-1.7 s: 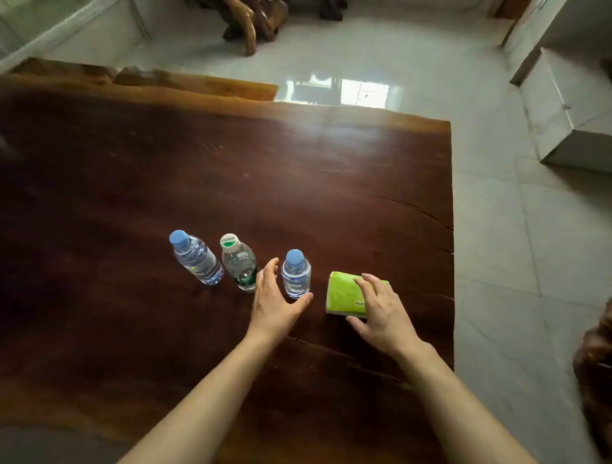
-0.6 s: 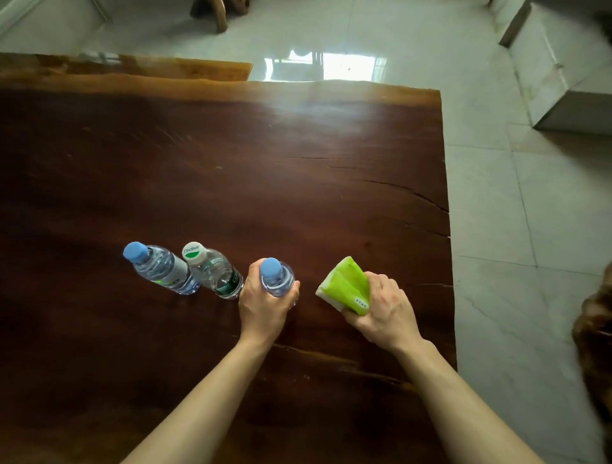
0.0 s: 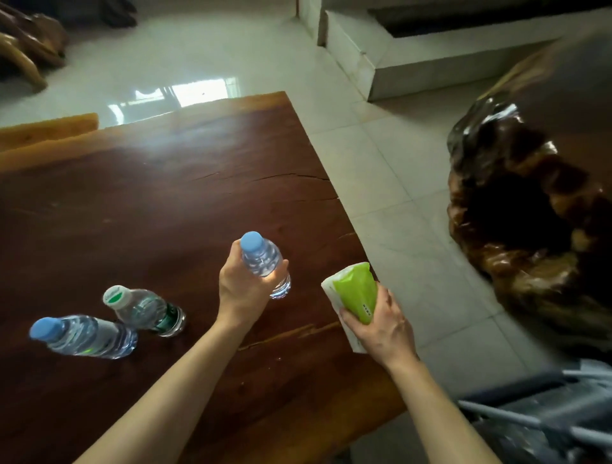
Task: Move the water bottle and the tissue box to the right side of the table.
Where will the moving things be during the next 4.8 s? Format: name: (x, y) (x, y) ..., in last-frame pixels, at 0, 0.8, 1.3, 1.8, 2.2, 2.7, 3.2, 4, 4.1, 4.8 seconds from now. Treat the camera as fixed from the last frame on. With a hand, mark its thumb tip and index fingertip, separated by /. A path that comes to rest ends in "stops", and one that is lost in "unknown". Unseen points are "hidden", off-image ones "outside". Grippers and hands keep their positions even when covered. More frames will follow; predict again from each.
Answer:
blue-capped water bottle: (265, 264) (370, 274) (379, 275) (374, 278) stops
green tissue pack: (354, 301) (395, 343) (389, 342) (388, 340) (391, 345) stops
blue-capped water bottle: (86, 337) (86, 337) (86, 337) (86, 337) (86, 337) (86, 337) (86, 337) (97, 334) (95, 332) (150, 258)
white-capped bottle with green label: (146, 312) (146, 312) (146, 312) (146, 312) (146, 312) (146, 312) (146, 312) (150, 305) (149, 304) (222, 236)
left hand: (286, 263)/(259, 245) (393, 284)/(376, 257) (399, 286)/(387, 261) (397, 296)/(379, 258) (367, 318)/(343, 278) (230, 374)/(219, 360) (59, 422)/(56, 430) (117, 325)/(85, 327) (114, 323)/(85, 327) (171, 254)/(148, 250)
right hand: (341, 309)/(375, 281) (384, 359)/(417, 345) (376, 352)/(409, 338) (379, 350)/(414, 331) (380, 362)/(421, 335) (298, 354)/(301, 332) (168, 356)/(167, 358) (123, 335)/(147, 293) (124, 332)/(146, 297) (194, 251)/(218, 227)

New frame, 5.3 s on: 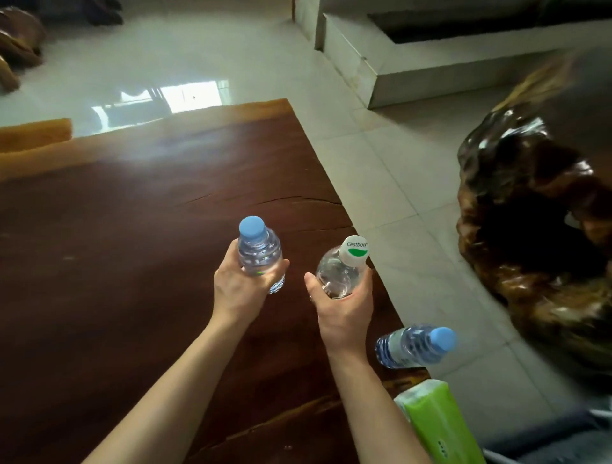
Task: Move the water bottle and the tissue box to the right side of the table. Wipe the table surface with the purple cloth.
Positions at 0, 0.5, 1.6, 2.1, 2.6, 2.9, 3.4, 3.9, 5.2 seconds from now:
blue-capped water bottle: (261, 254) (340, 235) (354, 244) stops
white-capped bottle with green label: (340, 270) (378, 279) (377, 285) stops
left hand: (288, 262)/(264, 246) (360, 250)/(345, 229) (338, 284)/(326, 246) (218, 403)/(210, 356) outside outside unknown
right hand: (307, 274)/(341, 258) (350, 274)/(384, 270) (346, 296)/(396, 286) (319, 389)/(345, 346) outside outside unknown

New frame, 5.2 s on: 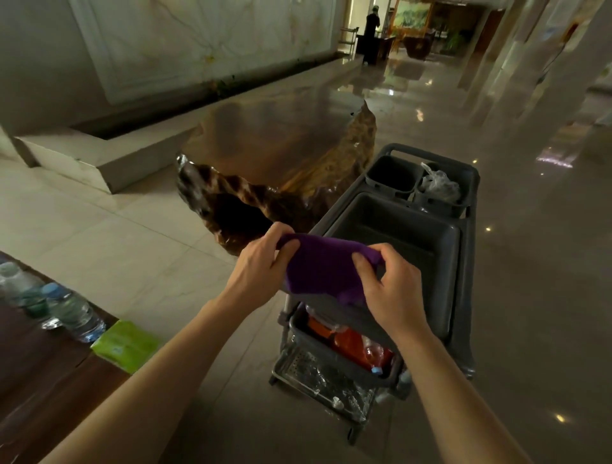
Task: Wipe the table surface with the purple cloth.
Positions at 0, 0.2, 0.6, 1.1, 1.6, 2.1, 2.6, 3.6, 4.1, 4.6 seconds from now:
purple cloth: (327, 268) (266, 250) (21, 304) outside outside (38, 458) (73, 433) outside (70, 407) outside
left hand: (290, 240)/(297, 235) (212, 218)/(220, 214) outside outside outside outside outside outside outside outside
right hand: (355, 255)/(356, 256) (291, 228)/(292, 226) (41, 243)/(57, 245) outside outside (23, 426)/(26, 401) (73, 411)/(80, 374) outside (48, 428)/(51, 404) outside

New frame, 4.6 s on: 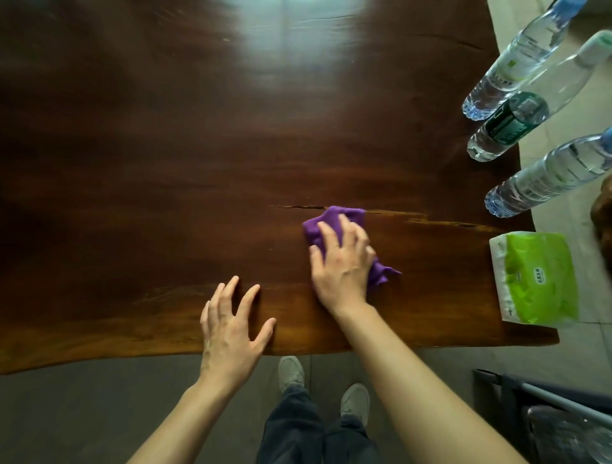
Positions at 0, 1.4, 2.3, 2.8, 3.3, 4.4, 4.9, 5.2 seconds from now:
purple cloth: (339, 244) (310, 255) (376, 203) (376, 161) (275, 178) (335, 158) (264, 172) (300, 180)
left hand: (272, 320)/(254, 286) (272, 330)/(254, 293) (266, 226)/(252, 201) (271, 221)/(251, 192) (270, 223)/(251, 194) (271, 221)/(251, 191) (269, 223)/(251, 191) (263, 229)/(250, 196)
right hand: (316, 249)/(324, 227) (288, 271)/(292, 243) (363, 208)/(375, 178) (354, 163)/(369, 143) (270, 193)/(261, 178) (313, 163)/(323, 145) (259, 185)/(251, 167) (291, 191)/(289, 167)

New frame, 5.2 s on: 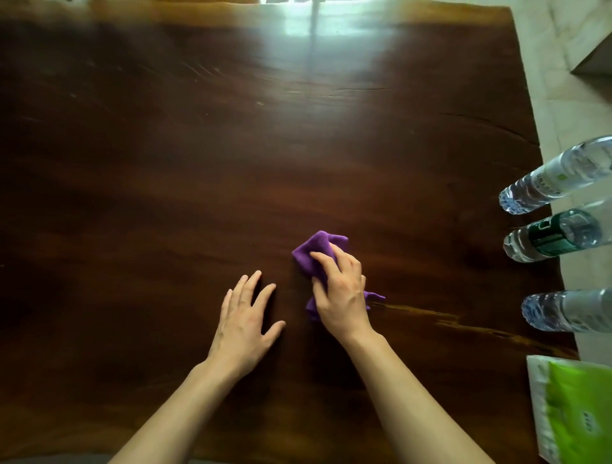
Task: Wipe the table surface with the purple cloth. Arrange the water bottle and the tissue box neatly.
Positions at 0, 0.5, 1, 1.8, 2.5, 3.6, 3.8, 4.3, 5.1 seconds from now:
blue-capped water bottle: (577, 312) (577, 312) (577, 312) (577, 312) (600, 305) (384, 217) (374, 214) (367, 210) (371, 209)
green tissue pack: (575, 413) (575, 413) (575, 413) (575, 413) (565, 395) (496, 276) (470, 247) (427, 228) (434, 228)
purple cloth: (325, 268) (359, 353) (370, 364) stops
left hand: (283, 318)/(271, 278) (292, 377)/(284, 331) (308, 409)/(303, 367) (555, 399)/(547, 340) outside/(599, 278) (412, 228)/(381, 209) (401, 223)/(369, 203) (391, 219)/(360, 198) (381, 256)/(339, 225)
right hand: (316, 280)/(316, 254) (343, 367)/(357, 331) (390, 415)/(394, 391) (608, 451)/outside (535, 410)/outside (500, 311)/(519, 250) (482, 281)/(482, 218) (434, 251)/(422, 198) (454, 260)/(462, 197)

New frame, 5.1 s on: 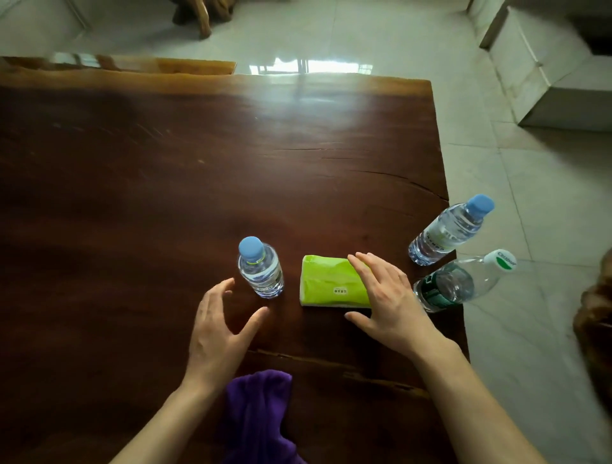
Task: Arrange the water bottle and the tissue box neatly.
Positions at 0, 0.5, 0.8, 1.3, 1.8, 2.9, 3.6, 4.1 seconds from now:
blue-capped water bottle: (448, 232) (448, 232) (448, 232) (448, 232) (452, 224) (237, 346) (95, 312) (116, 263)
white-capped bottle with green label: (462, 281) (462, 281) (462, 281) (467, 279) (468, 273) (331, 362) (184, 294) (178, 251)
left hand: (264, 312)/(234, 281) (356, 350)/(350, 337) (390, 287)/(392, 287) (460, 258)/(435, 219) (478, 245)/(456, 223) (276, 357)/(248, 332) (125, 307)/(103, 298) (144, 261)/(120, 254)
right hand: (346, 314)/(351, 254) (439, 350)/(442, 343) (473, 332)/(476, 323) (431, 281)/(479, 261) (433, 268)/(471, 263) (291, 363)/(335, 328) (148, 298)/(194, 274) (141, 259)/(191, 232)

